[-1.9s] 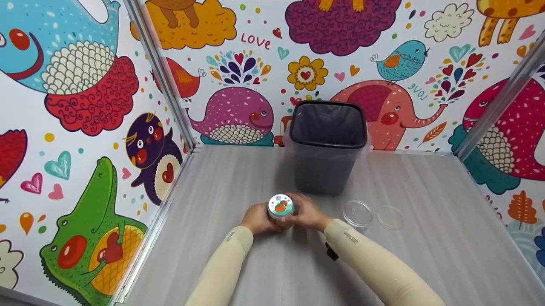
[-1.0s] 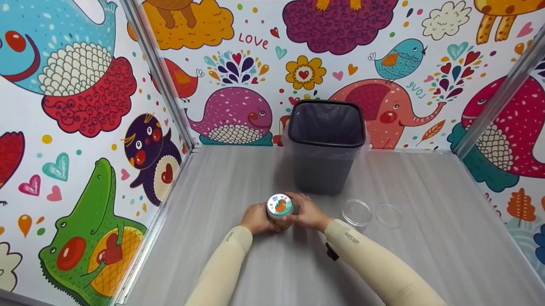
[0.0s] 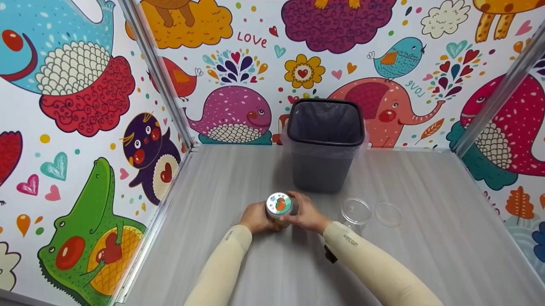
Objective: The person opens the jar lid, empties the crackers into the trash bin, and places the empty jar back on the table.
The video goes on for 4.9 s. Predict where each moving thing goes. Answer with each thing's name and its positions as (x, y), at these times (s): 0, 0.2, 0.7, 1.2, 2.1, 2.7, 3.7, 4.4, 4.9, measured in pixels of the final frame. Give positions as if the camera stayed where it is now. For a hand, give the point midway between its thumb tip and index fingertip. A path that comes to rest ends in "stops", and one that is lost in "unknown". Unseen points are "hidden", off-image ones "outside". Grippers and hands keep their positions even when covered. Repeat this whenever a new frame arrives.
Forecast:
white jar lid with colorful label: (278, 204) (278, 204) (278, 204) (278, 204) (279, 204) (279, 204) (298, 206) (307, 211) (304, 221)
right hand: (284, 209) (283, 210) (284, 209) (284, 209) (283, 210) (283, 208) (302, 213) (310, 218) (308, 227)

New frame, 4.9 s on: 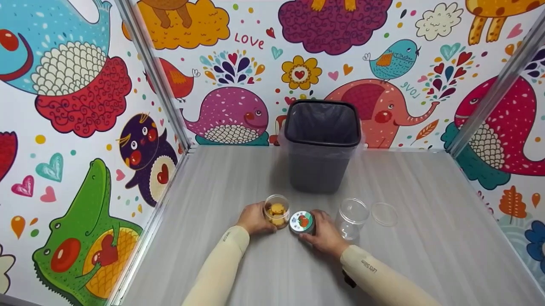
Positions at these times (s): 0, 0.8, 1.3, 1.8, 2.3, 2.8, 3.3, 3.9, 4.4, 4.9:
clear plastic cracker jar: (276, 212) (276, 212) (276, 212) (276, 212) (276, 212) (276, 212) (276, 211) (277, 211) (276, 208) (274, 200)
left hand: (272, 223) (273, 223) (273, 223) (273, 223) (273, 222) (273, 222) (274, 222) (275, 222) (275, 218) (274, 211)
right hand: (305, 227) (307, 228) (303, 207) (347, 151) (358, 145) (352, 143) stops

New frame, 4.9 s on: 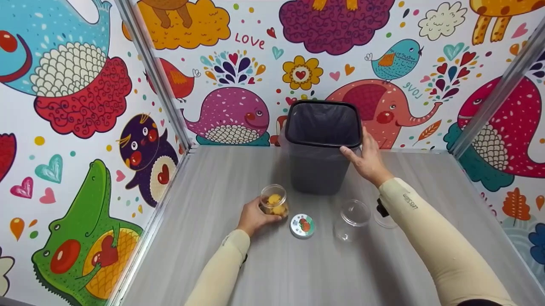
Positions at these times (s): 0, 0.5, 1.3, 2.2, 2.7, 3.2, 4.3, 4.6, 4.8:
clear plastic cracker jar: (274, 201) (273, 190) (264, 140) (291, 116) (297, 117) (304, 114) stops
bunch of yellow crackers: (275, 204) (274, 193) (265, 143) (287, 117) (297, 124) (309, 131) hidden hidden hidden
left hand: (275, 212) (274, 200) (263, 150) (282, 120) (288, 115) (297, 107) (305, 108) (302, 107) (296, 109)

